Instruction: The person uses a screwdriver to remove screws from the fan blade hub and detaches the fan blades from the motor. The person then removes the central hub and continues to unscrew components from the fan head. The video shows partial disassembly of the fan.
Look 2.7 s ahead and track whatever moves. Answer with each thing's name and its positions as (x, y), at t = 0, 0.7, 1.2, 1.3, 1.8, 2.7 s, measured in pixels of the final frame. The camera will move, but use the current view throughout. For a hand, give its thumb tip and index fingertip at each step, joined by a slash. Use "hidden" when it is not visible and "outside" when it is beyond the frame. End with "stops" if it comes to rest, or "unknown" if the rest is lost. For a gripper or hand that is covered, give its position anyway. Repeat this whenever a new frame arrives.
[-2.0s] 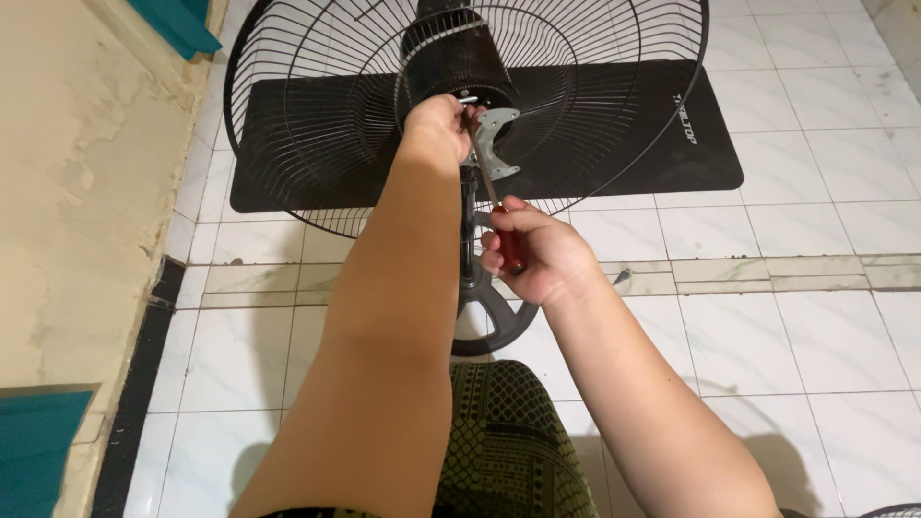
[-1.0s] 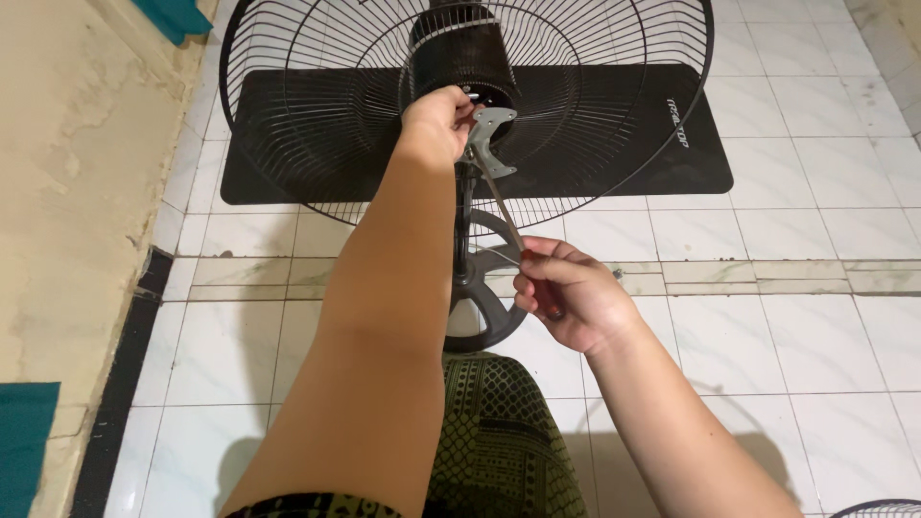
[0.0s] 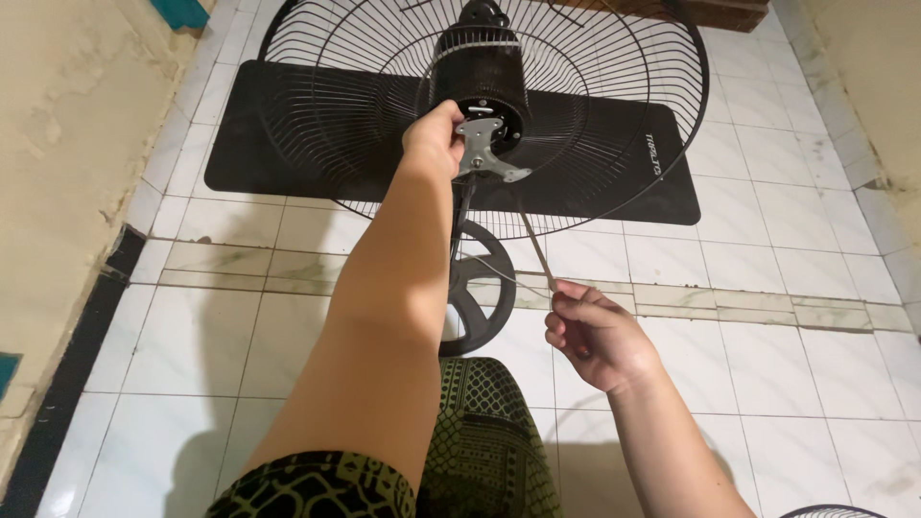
red-handled screwdriver: (547, 273) (434, 276) (232, 475) (229, 494) (239, 512) (248, 415)
silver three-armed blade hub: (481, 152) (466, 134) stops
left hand: (459, 111)/(457, 115) (333, 203)/(336, 203) outside outside outside (133, 470)/(98, 463)
right hand: (561, 303)/(560, 287) (448, 311)/(436, 286) (250, 501)/(248, 490) (248, 517)/(244, 509) outside (263, 429)/(257, 425)

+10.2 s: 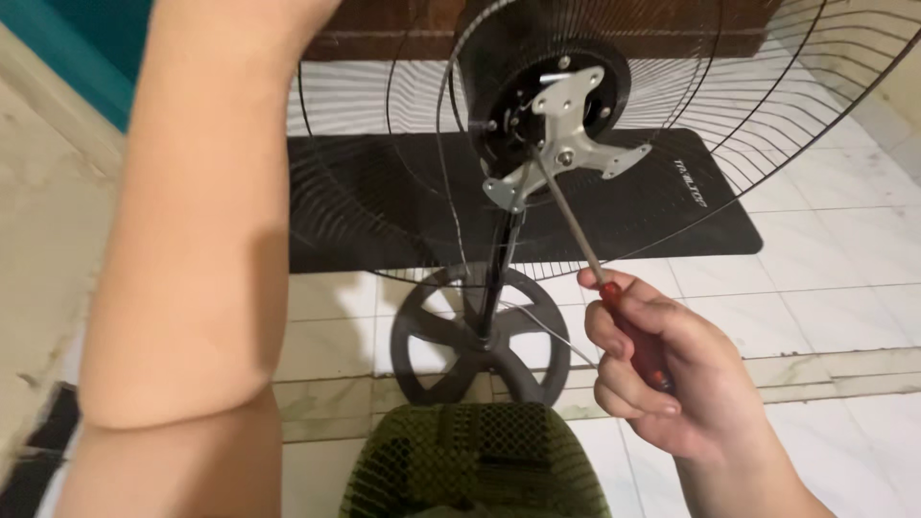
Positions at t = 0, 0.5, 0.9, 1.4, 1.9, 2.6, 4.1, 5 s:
red-handled screwdriver: (596, 269) (578, 265) (586, 274) (583, 269) (584, 275) (592, 270) (626, 241) (601, 241)
black standing fan with wire guard: (544, 86) (549, 111) (549, 111) (549, 111) (549, 111) (549, 111) (563, 128) (550, 123)
silver three-armed blade hub: (564, 147) (564, 147) (564, 147) (564, 147) (569, 174) (576, 175) (594, 184) (594, 184)
left hand: outside/(354, 12) (455, 96)/(448, 62) (494, 185)/(494, 170) (510, 181)/(510, 164) (514, 187)/(505, 156) (519, 194)/(512, 174) (304, 88)/(320, 64) (306, 107)/(313, 69)
right hand: (635, 304)/(589, 289) (606, 292)/(574, 279) (613, 295)/(581, 285) (607, 288)/(577, 277) (607, 296)/(576, 278) (622, 290)/(588, 273) (654, 249)/(618, 248) (615, 253)/(598, 246)

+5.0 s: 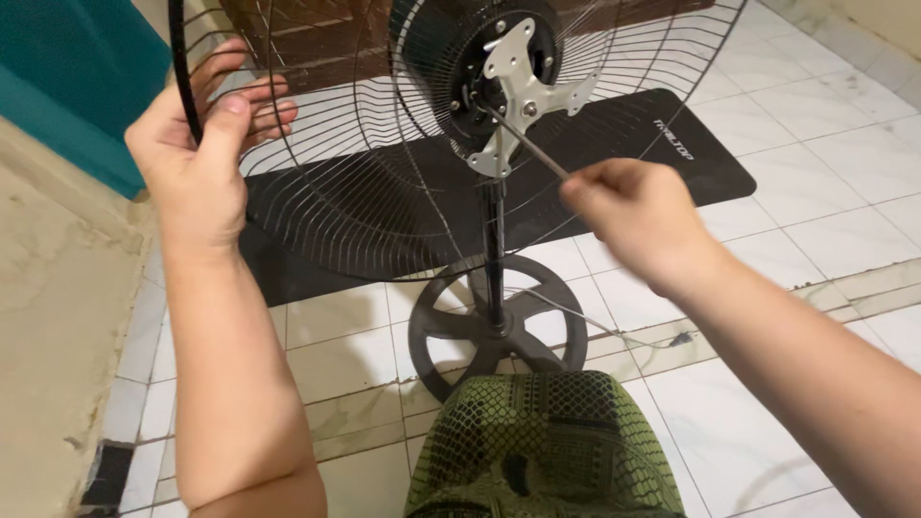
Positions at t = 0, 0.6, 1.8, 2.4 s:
red-handled screwdriver: (566, 177) (579, 162) (587, 174) (583, 179)
black standing fan with wire guard: (486, 60) (494, 54) (488, 53) (464, 59)
left hand: (238, 90)/(238, 52) (240, 115)/(246, 50) (234, 130)/(257, 52) (286, 52)/(399, 72)
right hand: (581, 185)/(564, 184) (589, 161)/(569, 190) (603, 177)/(585, 180) (609, 175)/(575, 194)

